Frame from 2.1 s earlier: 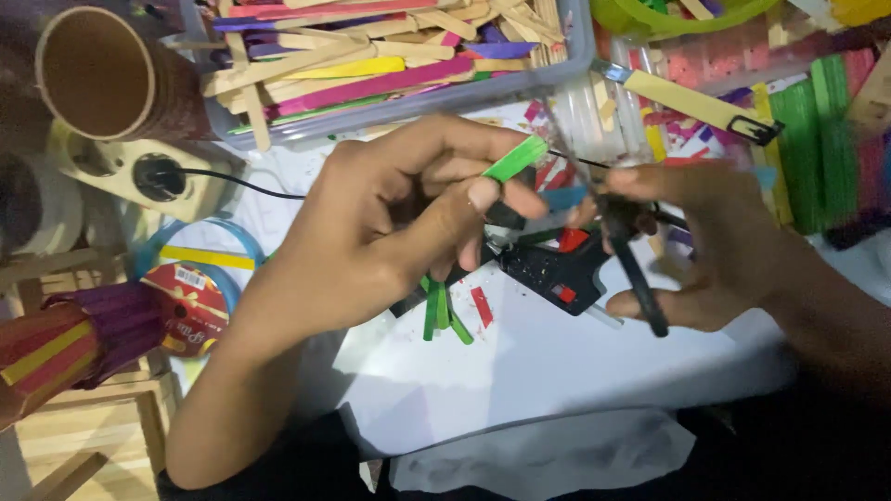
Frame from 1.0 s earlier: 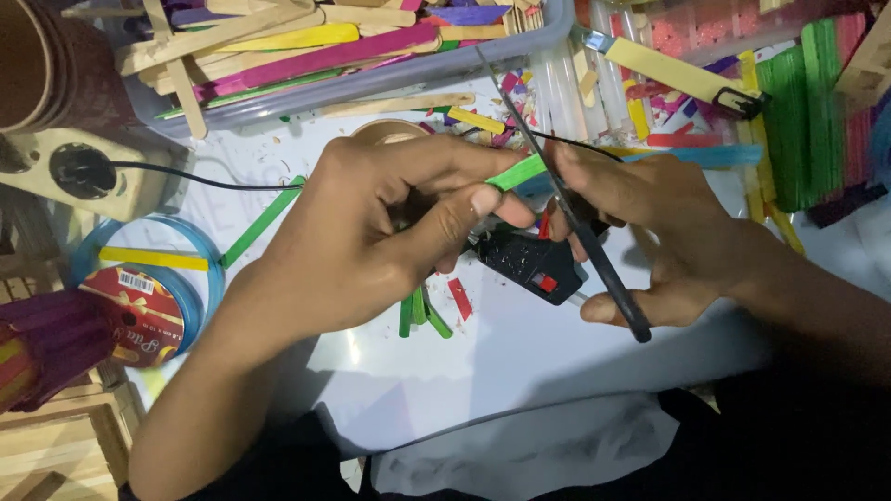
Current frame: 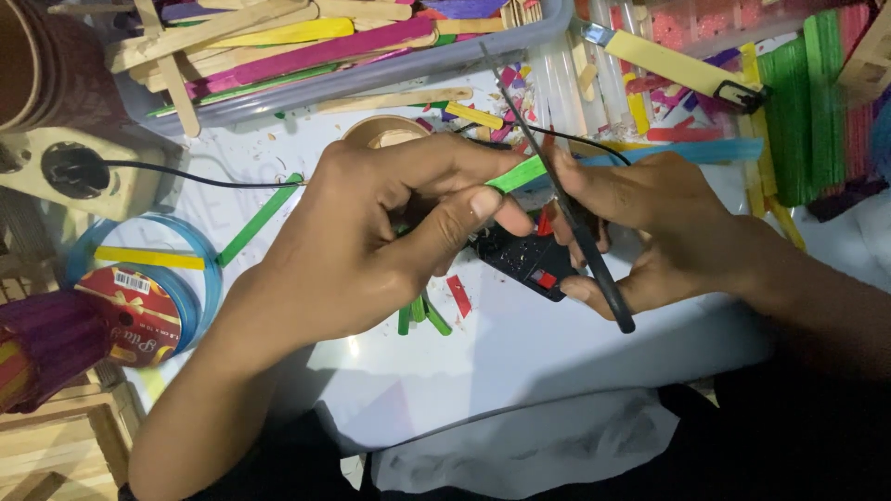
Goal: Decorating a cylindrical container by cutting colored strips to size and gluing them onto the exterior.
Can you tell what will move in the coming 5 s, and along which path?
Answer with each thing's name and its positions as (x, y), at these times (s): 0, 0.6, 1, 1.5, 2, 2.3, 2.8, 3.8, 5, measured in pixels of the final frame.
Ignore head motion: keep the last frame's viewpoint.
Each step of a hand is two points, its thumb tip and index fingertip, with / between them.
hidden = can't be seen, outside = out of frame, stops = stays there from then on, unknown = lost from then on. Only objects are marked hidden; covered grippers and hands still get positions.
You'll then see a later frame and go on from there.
green craft stick: (511, 177) (521, 187) (522, 184) (526, 183) (511, 165) (512, 168) (485, 147) (465, 111) (501, 203)
black-handled scissors: (564, 202) (575, 216) (571, 207) (635, 182) (753, 34) (763, 40) (638, 106) (628, 101) (628, 101)
black hot glue gun: (530, 262) (530, 262) (530, 262) (530, 262) (530, 262) (530, 262) (530, 262) (624, 211) (674, 163)
left hand: (496, 196)/(529, 172) (504, 203)/(537, 177) (509, 199)/(541, 174) (508, 200)/(543, 172) (482, 183)/(548, 126) (490, 188)/(534, 152) (452, 174)/(521, 114) (454, 126)/(465, 126) (525, 182)/(522, 170)
right hand: (555, 283)/(565, 170) (562, 301)/(578, 166) (559, 308)/(571, 170) (582, 240)/(620, 173) (697, 32)/(701, 12) (690, 60)/(703, 62) (695, 145)/(677, 126) (660, 239)/(606, 164) (639, 197)/(642, 159)

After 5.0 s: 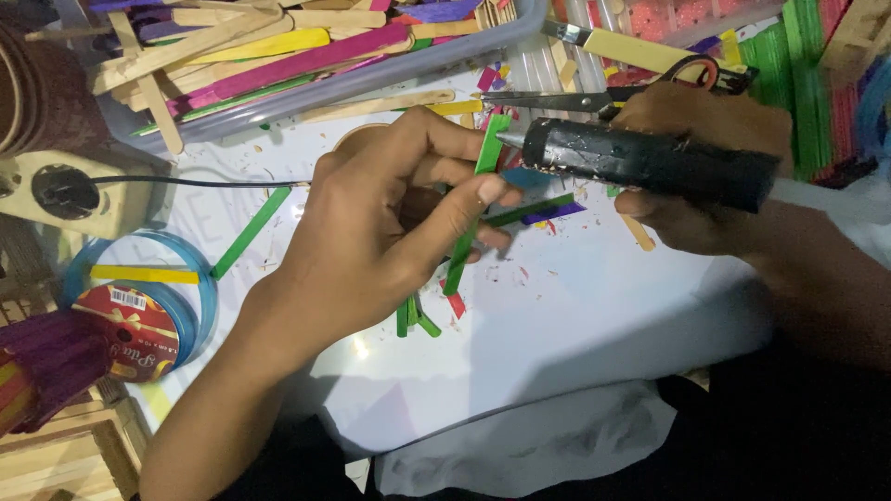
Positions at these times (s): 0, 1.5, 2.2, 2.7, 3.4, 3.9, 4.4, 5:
green craft stick: (473, 209) (489, 148) (488, 144) (490, 146) (494, 143) (494, 146) (495, 143) (354, 85)
black hot glue gun: (640, 161) (653, 153) (662, 153) (661, 162) (659, 176) (641, 177) (650, 181) (596, 223)
left hand: (494, 187)/(493, 174) (473, 175)/(490, 162) (470, 170)/(484, 157) (475, 171)/(493, 165) (478, 170)/(489, 166) (480, 171)/(491, 163) (478, 169)/(488, 166) (348, 103)/(355, 97)
right hand: (618, 193)/(622, 155) (617, 184)/(634, 152) (622, 184)/(639, 139) (620, 206)/(626, 147) (612, 215)/(610, 156) (592, 209)/(597, 141) (599, 210)/(607, 148) (605, 233)/(589, 173)

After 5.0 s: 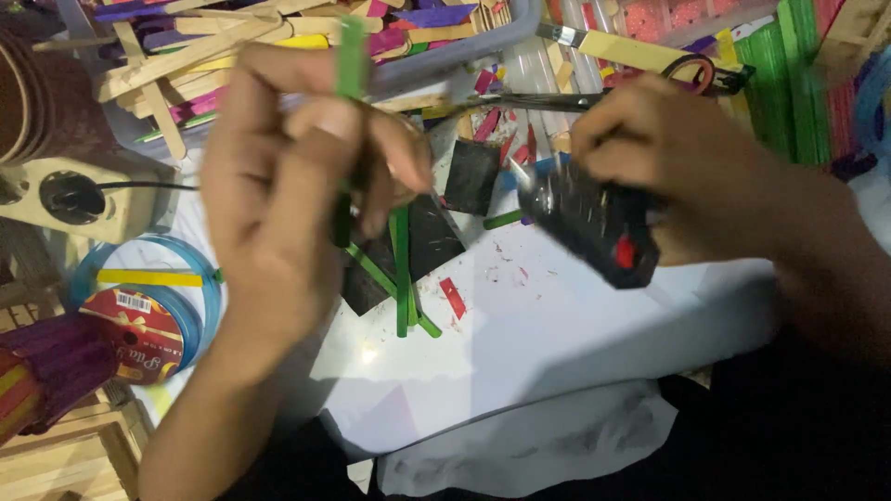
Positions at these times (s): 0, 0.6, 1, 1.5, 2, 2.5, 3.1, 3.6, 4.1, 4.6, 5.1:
green craft stick: (349, 90) (505, 217) (607, 170) (611, 193) (626, 181) (614, 184) stops
black hot glue gun: (592, 223) (558, 249) stops
red printed paper cup: (354, 160) (354, 160) (392, 165) (453, 178) (483, 152) (500, 152) (498, 160) (494, 158) stops
left hand: (344, 108)/(350, 102) (502, 212)/(478, 208) (442, 236)/(389, 173) (457, 217)/(443, 202) (480, 208)/(433, 181) (504, 205)/(496, 176) (524, 219)/(517, 159) (523, 213)/(508, 170) stops
right hand: (603, 233)/(585, 174) (550, 288)/(543, 222) (601, 196)/(624, 185) (638, 207)/(638, 187) (646, 206)/(649, 164) (615, 193)/(596, 163) (619, 186)/(594, 157) (606, 188)/(589, 165) (601, 185)/(584, 167) (596, 185)/(583, 168) (584, 177)/(575, 169)

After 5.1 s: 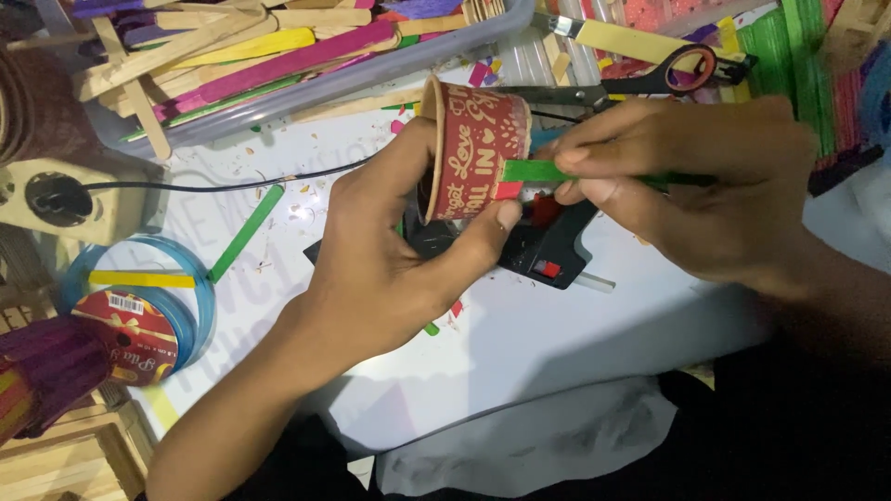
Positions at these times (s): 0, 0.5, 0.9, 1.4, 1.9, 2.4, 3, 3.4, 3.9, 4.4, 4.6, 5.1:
green craft stick: (606, 174) (600, 175) (537, 181) (611, 170) (674, 184) (678, 166) (662, 160) (662, 166) (441, 44) (444, 41) (430, 40) (315, 10)
black-handled scissors: (596, 93) (596, 93) (596, 93) (596, 93) (596, 93) (596, 93) (596, 93) (596, 93) (596, 93) (626, 82) (631, 72) (639, 128)
red printed paper cup: (476, 150) (479, 146) (472, 156) (454, 140) (513, 166) (519, 166) (498, 167) (480, 147) (380, 99) (383, 89) (368, 81) (343, 82)
left hand: (509, 205)/(494, 168) (469, 168)/(479, 185) (496, 179)/(498, 157) (483, 175)/(473, 180) (528, 209)/(533, 192) (521, 220)/(538, 184) (511, 210)/(526, 176) (499, 189)/(508, 183) (388, 118)/(393, 63) (420, 142)/(392, 92) (405, 140)/(376, 94) (301, 106)/outside
right hand: (578, 171)/(569, 163) (580, 175)/(568, 169) (567, 181)/(558, 178) (655, 241)/(627, 102) (576, 202)/(582, 186) (578, 184)/(598, 188) (562, 202)/(565, 185) (572, 159)/(588, 140) (663, 72)/(650, 45) (673, 127)/(665, 60) (705, 123)/(678, 52) (728, 218)/(685, 82)

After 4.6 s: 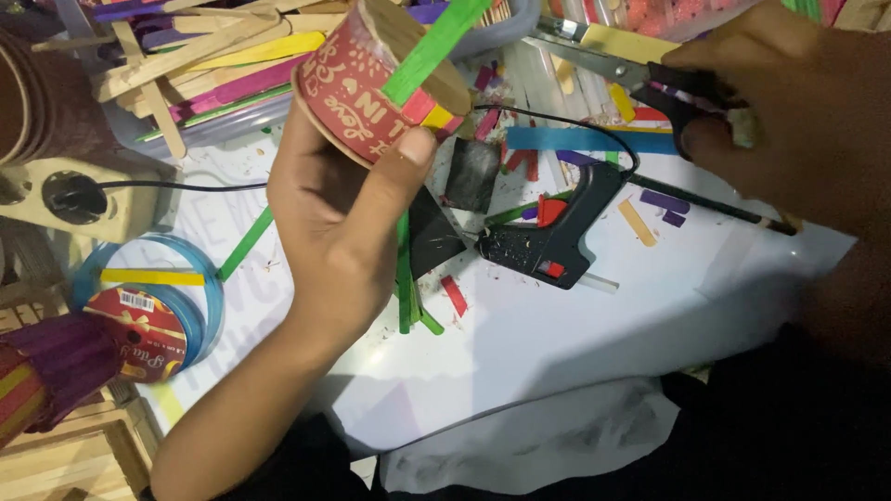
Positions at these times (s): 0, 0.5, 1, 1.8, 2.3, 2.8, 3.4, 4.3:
green craft stick: (439, 45) (327, 15) (347, 27) (571, 66) (681, 97) (676, 159) (676, 165) (544, 77)
black-handled scissors: (633, 75) (641, 129) (606, 137) (555, 152) (559, 168) (552, 191) stops
red printed paper cup: (381, 84) (356, 85) (362, 75) (437, 95) (456, 113) (453, 127) stops
left hand: (416, 139)/(388, 96) (316, 107)/(328, 6) (343, 114)/(347, 49) (467, 173)/(452, 137) (489, 199)/(470, 173) (485, 215)/(466, 199) (484, 210)/(467, 188) (487, 211)/(469, 175)
right hand: (707, 126)/(679, 57) (729, 219)/(686, 86) (647, 231)/(626, 107) (603, 207)/(590, 115) (596, 169)/(600, 125) (594, 182)/(593, 142) (574, 189)/(579, 142) (557, 201)/(593, 148)

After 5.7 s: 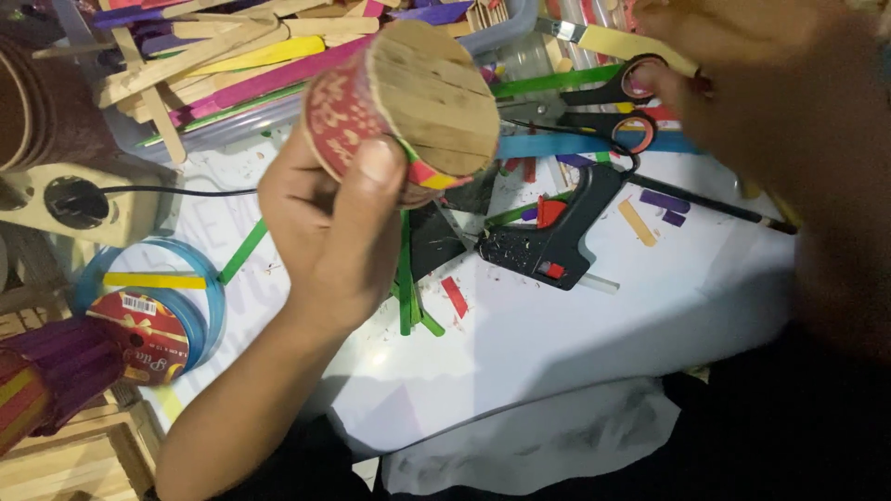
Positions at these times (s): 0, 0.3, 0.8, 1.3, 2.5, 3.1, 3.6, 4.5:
red printed paper cup: (401, 111) (387, 105) (316, 48) outside (355, 37) (417, 83) (430, 93) (438, 118)
pale yellow utility knife: (633, 46) (621, 66) (609, 85) (609, 60) (442, 73) (452, 94) (467, 77) (496, 144)
left hand: (385, 153)/(390, 142) (330, 129)/(365, 68) (283, 44)/(309, 25) (339, 12)/outside (354, 78)/(370, 70) (393, 134)/(417, 108) (405, 142)/(442, 100) (407, 182)/(454, 122)
right hand: (652, 58)/(645, 15) (652, 70)/(646, 55) (609, 92)/(609, 64) (641, 68)/(629, 73) (531, 102)/(500, 109) (540, 165)/(493, 162) (555, 148)/(492, 153) (598, 182)/(502, 211)

